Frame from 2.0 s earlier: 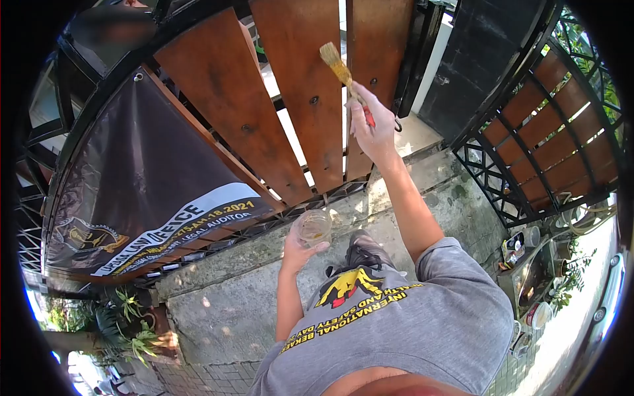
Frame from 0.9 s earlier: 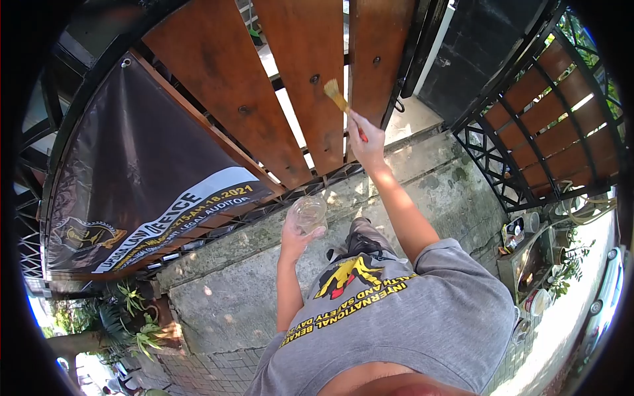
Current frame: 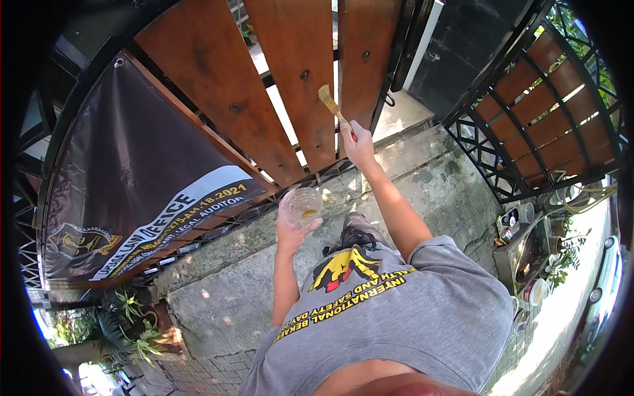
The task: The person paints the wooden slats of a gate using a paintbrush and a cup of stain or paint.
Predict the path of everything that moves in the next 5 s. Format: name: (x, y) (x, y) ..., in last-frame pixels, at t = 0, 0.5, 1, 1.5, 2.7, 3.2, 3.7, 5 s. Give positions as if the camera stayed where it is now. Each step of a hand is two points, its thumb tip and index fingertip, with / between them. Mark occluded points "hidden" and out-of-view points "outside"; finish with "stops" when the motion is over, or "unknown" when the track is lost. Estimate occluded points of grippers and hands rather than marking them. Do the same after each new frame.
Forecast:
paintbrush with red-tipped wooden handle: (338, 114) (333, 152) (317, 206) (308, 213) (350, 105) (345, 145) (352, 75) (326, 164)
clear plastic cup: (303, 207) (292, 202) (291, 204) (298, 212) (282, 211) (275, 212) (281, 205) (276, 217)
left hand: (322, 222)/(293, 190) (307, 214)/(281, 195) (303, 209)/(274, 197) (306, 216)/(282, 206) (299, 217)/(272, 205) (292, 218)/(267, 207) (298, 213)/(272, 199) (293, 221)/(269, 210)
right hand: (343, 124)/(350, 136) (348, 159)/(356, 169) (327, 209)/(342, 213) (310, 220)/(323, 217) (373, 116)/(363, 125) (354, 143)/(349, 154) (373, 93)/(356, 103) (331, 160)/(331, 174)

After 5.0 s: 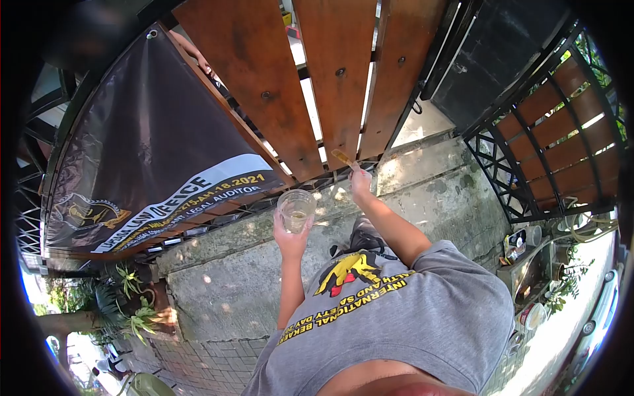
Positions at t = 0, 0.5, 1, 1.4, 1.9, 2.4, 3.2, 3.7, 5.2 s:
paintbrush with red-tipped wooden handle: (349, 163) (344, 100) (354, 126) (354, 140) (361, 105) (366, 135) (359, 139) (357, 143) (365, 122)
clear plastic cup: (295, 210) (299, 205) (303, 199) (306, 201) (305, 199) (303, 199) (306, 199) (308, 199) (308, 208)
left hand: (312, 217)/(288, 203) (314, 214)/(292, 199) (318, 209)/(296, 193) stops
right hand: (354, 159)/(353, 173) (359, 113)/(355, 131) (363, 128)/(358, 146) (363, 145)/(361, 159) (376, 121)/(372, 139) (372, 137)/(370, 152) (366, 146)/(361, 161) (363, 144)/(358, 153) (374, 136)/(368, 156)

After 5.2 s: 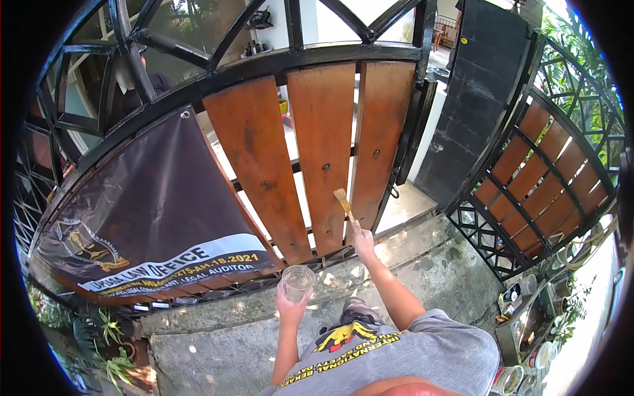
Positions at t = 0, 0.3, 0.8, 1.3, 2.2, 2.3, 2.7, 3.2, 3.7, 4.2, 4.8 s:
paintbrush with red-tipped wooden handle: (348, 210) (349, 225) (348, 224) (359, 191) (354, 188) (356, 182) (342, 233) (333, 196) (330, 213) (329, 230) (322, 183)
right hand: (356, 222)/(351, 239) (354, 229)/(354, 246) (355, 234)/(358, 248) (369, 206)/(369, 224) (364, 204)/(364, 222) (368, 204)/(370, 224) (346, 237)/(347, 250) (342, 208)/(347, 228) (335, 217)/(340, 233) (333, 235)/(334, 251) (332, 196)/(340, 218)

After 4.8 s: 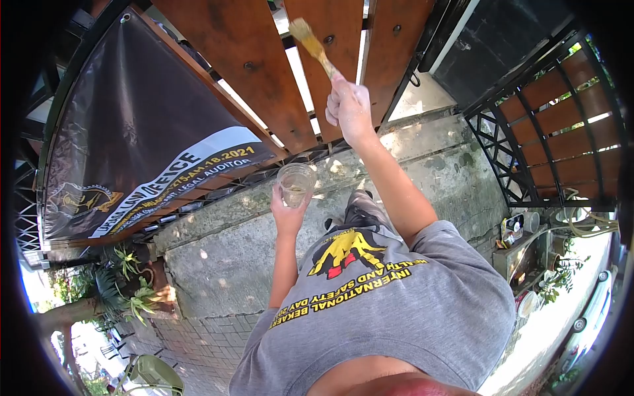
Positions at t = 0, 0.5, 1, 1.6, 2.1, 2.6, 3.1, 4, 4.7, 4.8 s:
paintbrush with red-tipped wooden handle: (322, 57) (335, 125) (327, 106) (352, 117) (344, 122) (332, 119) (342, 131) (350, 121) (345, 122) (335, 141)
clear plastic cup: (295, 184) (294, 185) (290, 187) (293, 181) (292, 174) (290, 178) (292, 181) (294, 183) (286, 176) (282, 177)
left hand: (310, 193)/(288, 178) (309, 195)/(286, 179) (304, 196)/(282, 181) (308, 190)/(286, 174) (308, 183)/(286, 169) (305, 187)/(284, 173) (307, 190)/(286, 175) (309, 192)/(289, 176) (304, 187)/(270, 166) (296, 188)/(261, 167)
right hand: (336, 74)/(347, 103) (338, 132)/(339, 147) (336, 118)/(341, 137) (353, 124)/(347, 143) (347, 133)/(346, 151) (339, 129)/(337, 148) (345, 131)/(342, 147) (354, 125)/(355, 141) (365, 134)/(375, 152) (363, 152)/(376, 173)

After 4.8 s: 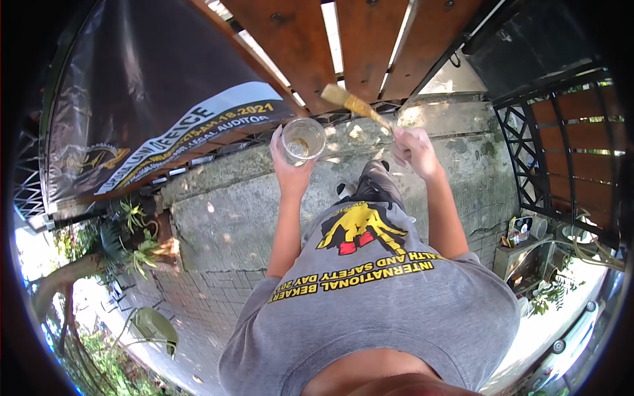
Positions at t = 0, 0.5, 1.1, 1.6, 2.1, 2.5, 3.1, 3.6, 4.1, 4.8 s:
paintbrush with red-tipped wooden handle: (367, 110) (337, 155) (362, 106) (383, 101) (363, 108) (376, 110) (382, 93) (374, 98) (369, 113) (362, 108)
clear plastic cup: (302, 141) (324, 147) (305, 133) (290, 156) (290, 161) (294, 162) (300, 161) (309, 166) stops
left hand: (317, 154)/(280, 128) (325, 160)/(304, 127) (322, 142)/(290, 121) (306, 163)/(277, 146) (306, 168)/(279, 151) (310, 170)/(283, 154) (316, 170)/(291, 151) (320, 180)/(295, 153) (328, 173)/(300, 148) (323, 174)/(295, 151)
right hand: (396, 128)/(406, 153) (344, 166)/(364, 169) (383, 130)/(392, 150) (380, 109)/(378, 120) (362, 112)/(362, 124) (378, 115)/(376, 126) (384, 104)/(382, 121) (376, 101)/(372, 116) (371, 114)/(369, 129) (363, 110)/(362, 123)

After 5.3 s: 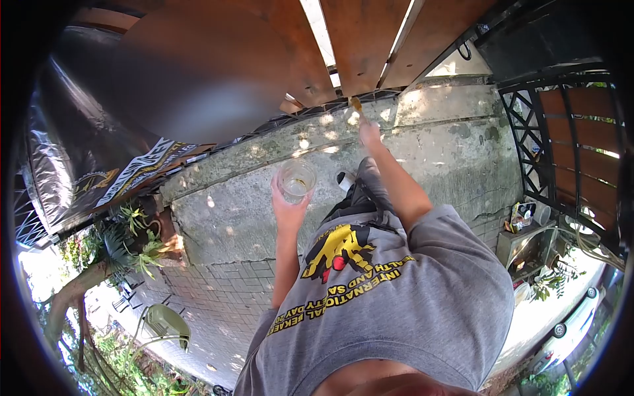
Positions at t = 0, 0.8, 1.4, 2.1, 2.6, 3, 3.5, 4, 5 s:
paintbrush with red-tipped wooden handle: (360, 111) (359, 107) (350, 101) (375, 98) (369, 96) (370, 97) (379, 96) (377, 94) (368, 91)
clear plastic cup: (296, 180) (311, 184) (311, 190) (313, 191) (316, 187) (317, 185) (320, 181) (315, 177) (313, 177)
left hand: (312, 190)/(280, 169) (319, 198)/(294, 172) (322, 201)/(297, 179) (326, 201)/(297, 179) (331, 198)/(303, 177) (331, 196)/(303, 175) (334, 191)/(306, 169) (332, 189)/(300, 165) (329, 188)/(298, 164)
right hand: (361, 114)/(360, 127) (360, 113)/(356, 127) (356, 100)/(352, 109) (371, 101)/(365, 111) (368, 105)/(365, 116) (368, 104)/(363, 117) (380, 102)/(376, 114) (378, 97)/(373, 111) (366, 101)/(363, 110)

